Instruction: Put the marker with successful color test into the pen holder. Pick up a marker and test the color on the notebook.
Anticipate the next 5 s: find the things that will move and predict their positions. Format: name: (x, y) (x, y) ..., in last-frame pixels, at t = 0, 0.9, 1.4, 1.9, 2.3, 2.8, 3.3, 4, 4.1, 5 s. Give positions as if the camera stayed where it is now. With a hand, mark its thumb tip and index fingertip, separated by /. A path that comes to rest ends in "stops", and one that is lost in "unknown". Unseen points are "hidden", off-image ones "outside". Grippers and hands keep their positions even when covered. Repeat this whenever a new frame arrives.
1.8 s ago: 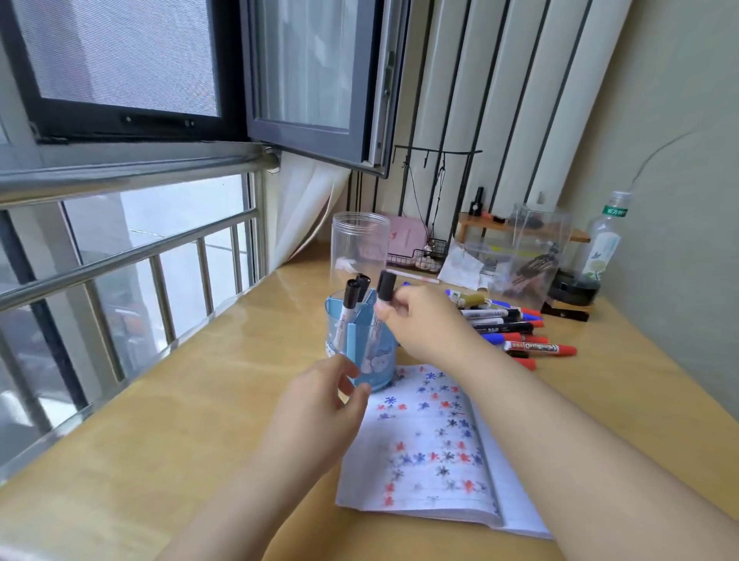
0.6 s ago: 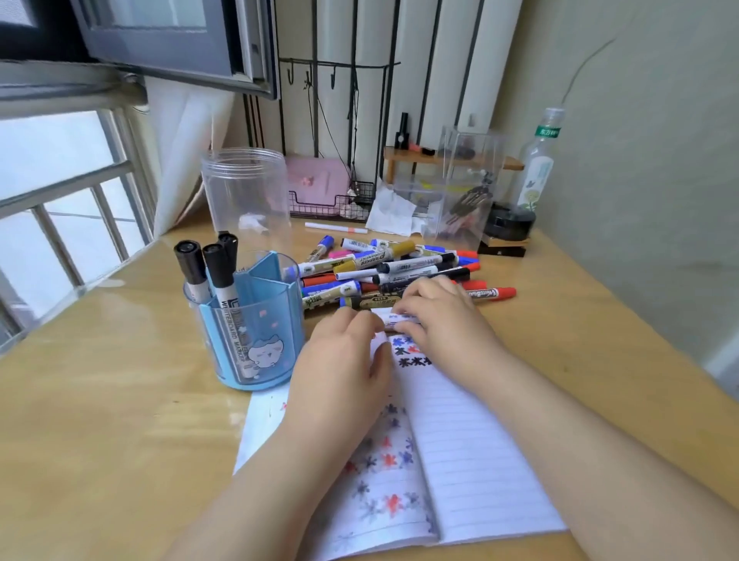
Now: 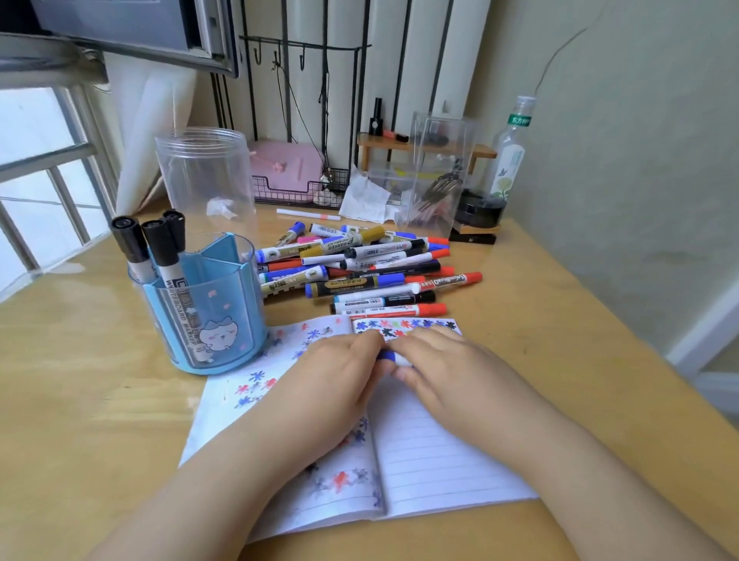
blue whiteboard marker: (403, 360) (416, 359) (419, 359) (410, 364) (433, 347) (462, 326) (508, 264) (462, 311) (454, 312) (451, 314)
blue marker cap: (386, 355) (399, 353) (403, 355) (388, 363) (371, 352) (350, 339) (363, 352) (378, 371) stops
left hand: (395, 363)/(379, 364) (404, 350)/(385, 370) (405, 351)/(390, 371) (406, 360)/(393, 366) (399, 364)/(379, 384) (371, 331)/(357, 345) (383, 346)/(366, 358) (402, 361)/(384, 367) (402, 362)/(384, 369) (400, 364)/(381, 375)
right hand: (392, 369)/(388, 359) (398, 360)/(407, 365) (398, 362)/(407, 365) (399, 365)/(410, 367) (390, 376)/(407, 382) (451, 326)/(433, 282) (463, 306)/(455, 283) (409, 319)/(428, 326) (408, 319)/(429, 329) (410, 326)/(429, 332)

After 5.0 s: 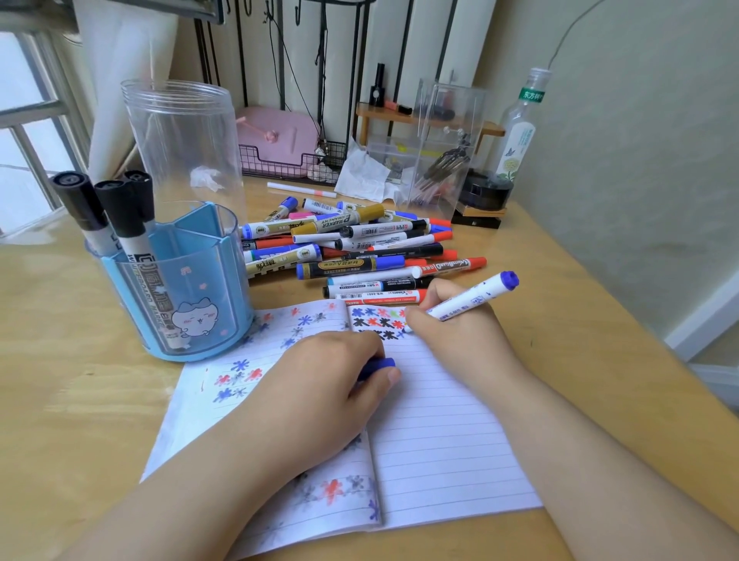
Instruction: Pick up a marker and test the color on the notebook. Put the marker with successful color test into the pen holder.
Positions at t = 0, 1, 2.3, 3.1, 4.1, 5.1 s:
blue whiteboard marker: (462, 302) (495, 282) (372, 276) (169, 254) (158, 262) (158, 262)
blue marker cap: (376, 367) (354, 311) (317, 294) (163, 199) (140, 214) (140, 214)
red whiteboard marker with white end: (382, 297) (382, 297) (382, 297) (382, 297) (393, 296) (419, 342)
red marker cap: (423, 295) (423, 295) (423, 295) (423, 295) hidden (393, 338)
left hand: (402, 356)/(379, 367) (367, 306)/(367, 322) (328, 272)/(319, 281) (144, 352)/(125, 340) (363, 311)/(359, 303) (402, 343)/(390, 334)
right hand: (411, 314)/(432, 320) (443, 270)/(440, 289) (398, 284)/(405, 274) (150, 209)/(195, 261) (408, 289)/(404, 275) (402, 351)/(400, 343)

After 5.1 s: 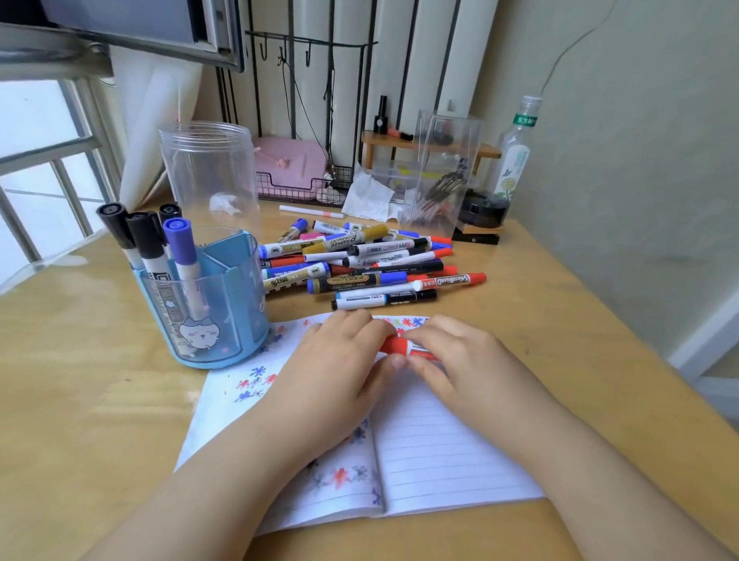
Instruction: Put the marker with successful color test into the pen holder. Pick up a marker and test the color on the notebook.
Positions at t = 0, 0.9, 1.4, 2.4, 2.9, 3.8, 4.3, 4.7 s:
red whiteboard marker with white end: (418, 349) (440, 368) (452, 362) (479, 302) (470, 313) (470, 314) (481, 312) (480, 301)
red marker cap: (394, 346) (411, 358) (394, 342) (384, 361) (385, 362) (385, 362) (382, 357) (372, 327)
left hand: (402, 350)/(392, 343) (414, 359)/(392, 376) (404, 343)/(389, 363) (401, 362)/(398, 345) (399, 364)/(397, 350) (399, 366)/(397, 351) (399, 361)/(395, 352) (383, 324)/(383, 336)
right hand: (403, 358)/(401, 352) (403, 368)/(385, 368) (411, 360)/(393, 355) (428, 306)/(439, 316) (426, 317)/(445, 329) (429, 324)/(447, 332) (433, 315)/(455, 327) (435, 289)/(439, 308)

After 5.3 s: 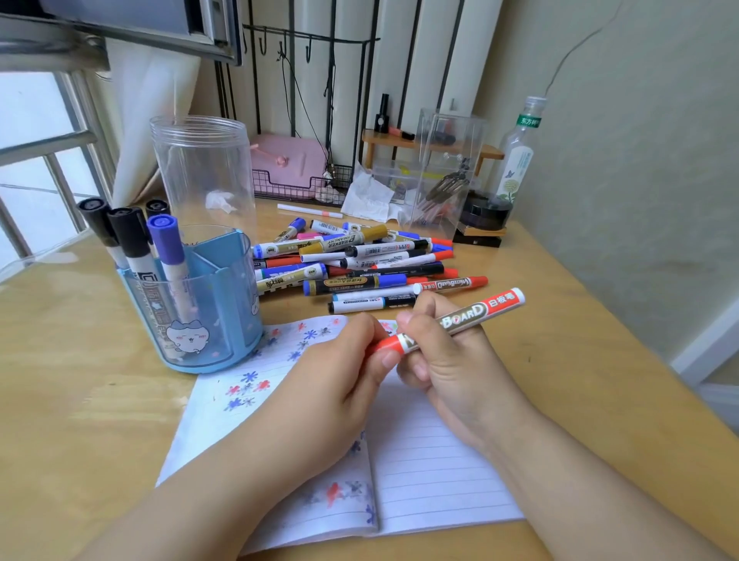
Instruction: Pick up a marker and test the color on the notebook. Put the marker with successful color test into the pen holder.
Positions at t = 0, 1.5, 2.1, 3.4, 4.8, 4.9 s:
red whiteboard marker with white end: (450, 324) (195, 274) (190, 285) stops
red marker cap: (386, 346) (188, 223) (175, 236) stops
black and white marker with green band: (376, 303) (376, 303) (376, 303) (416, 319) (451, 356) (468, 346)
black marker cap: (425, 299) (425, 299) hidden (370, 339) hidden hidden
left hand: (406, 352)/(389, 359) (164, 364)/(158, 357) (355, 313)/(350, 307) (378, 337)/(357, 353) (386, 337)/(358, 363) (375, 334)/(349, 363)
right hand: (397, 314)/(431, 337) (166, 250)/(180, 264) (413, 322)/(408, 308) (421, 324)/(418, 332) (403, 341)/(378, 319) (417, 326)/(407, 302)

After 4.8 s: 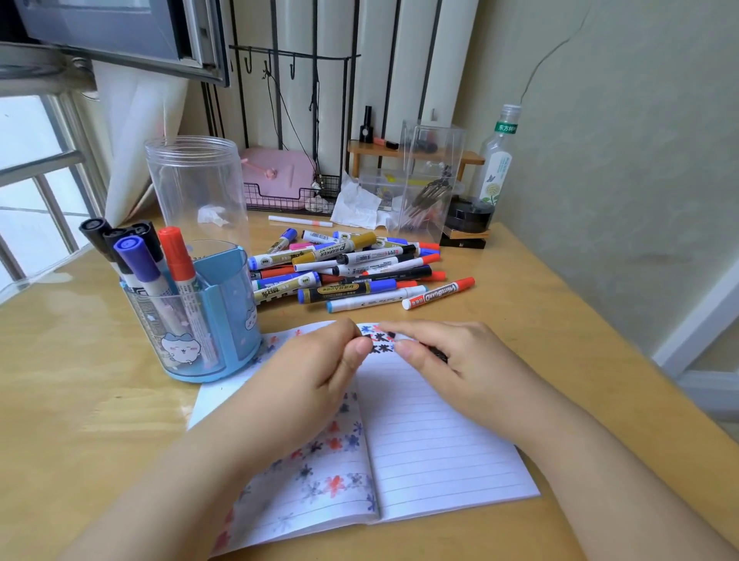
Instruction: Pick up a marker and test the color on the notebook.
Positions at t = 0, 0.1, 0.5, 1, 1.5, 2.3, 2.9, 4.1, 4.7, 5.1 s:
black and white marker with green band: (436, 352) (452, 343) (465, 363) (490, 312) (477, 326) (478, 318) (479, 316) (456, 322) (536, 359) hidden
black marker cap: hidden hidden (357, 355) (371, 366) (381, 380) (380, 380) (372, 365) (387, 356) (471, 366) outside
left hand: (378, 338)/(353, 364) (368, 336)/(345, 365) (373, 345)/(354, 359) (387, 370)/(372, 364) (398, 376)/(387, 369) (397, 377)/(386, 371) (387, 365)/(383, 356) (407, 369)/(394, 380) (448, 356)/(437, 321) unknown
right hand: (394, 341)/(370, 322) (407, 327)/(397, 305) (433, 325)/(434, 293) (435, 316)/(438, 316) (425, 328)/(435, 336) (435, 330)/(448, 338) (419, 318)/(432, 325) (393, 319)/(436, 342) (571, 351)/(571, 373) unknown

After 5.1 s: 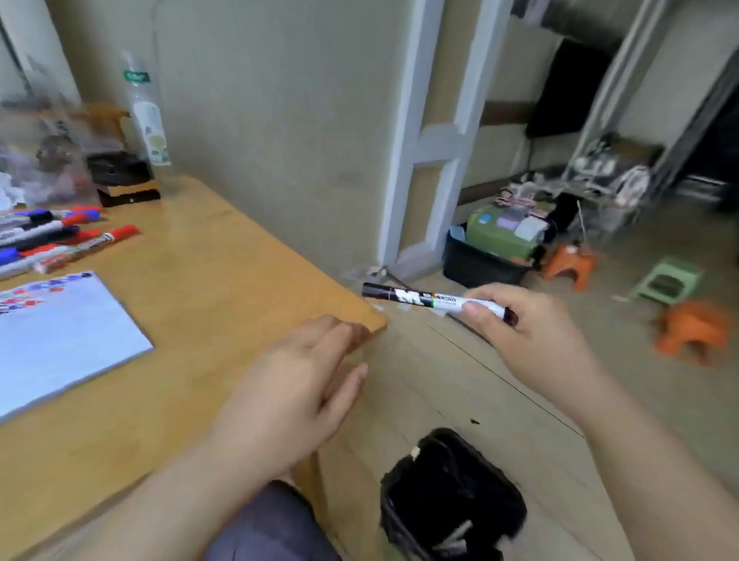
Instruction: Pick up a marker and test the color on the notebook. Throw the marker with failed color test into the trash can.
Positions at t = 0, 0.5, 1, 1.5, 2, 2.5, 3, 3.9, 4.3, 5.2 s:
black and white marker with green band: (439, 302) (505, 487) hidden hidden hidden hidden hidden hidden hidden hidden
red whiteboard marker with barcode: (87, 249) (87, 249) (87, 249) (87, 249) (80, 253) outside (11, 287) (27, 301) (99, 265) (103, 252)
red marker cap: (124, 232) (124, 232) (124, 232) (124, 232) (63, 255) outside outside outside outside (13, 337)
left hand: (368, 363)/(366, 342) (459, 408)/(453, 388) (247, 313)/(251, 298) outside outside outside outside outside outside outside
right hand: (462, 305)/(450, 310) (507, 419)/(509, 388) (299, 306)/(289, 284) (89, 284)/(85, 270) (76, 237)/(60, 238) outside outside outside (49, 243)/(32, 262) (45, 271)/(47, 275)

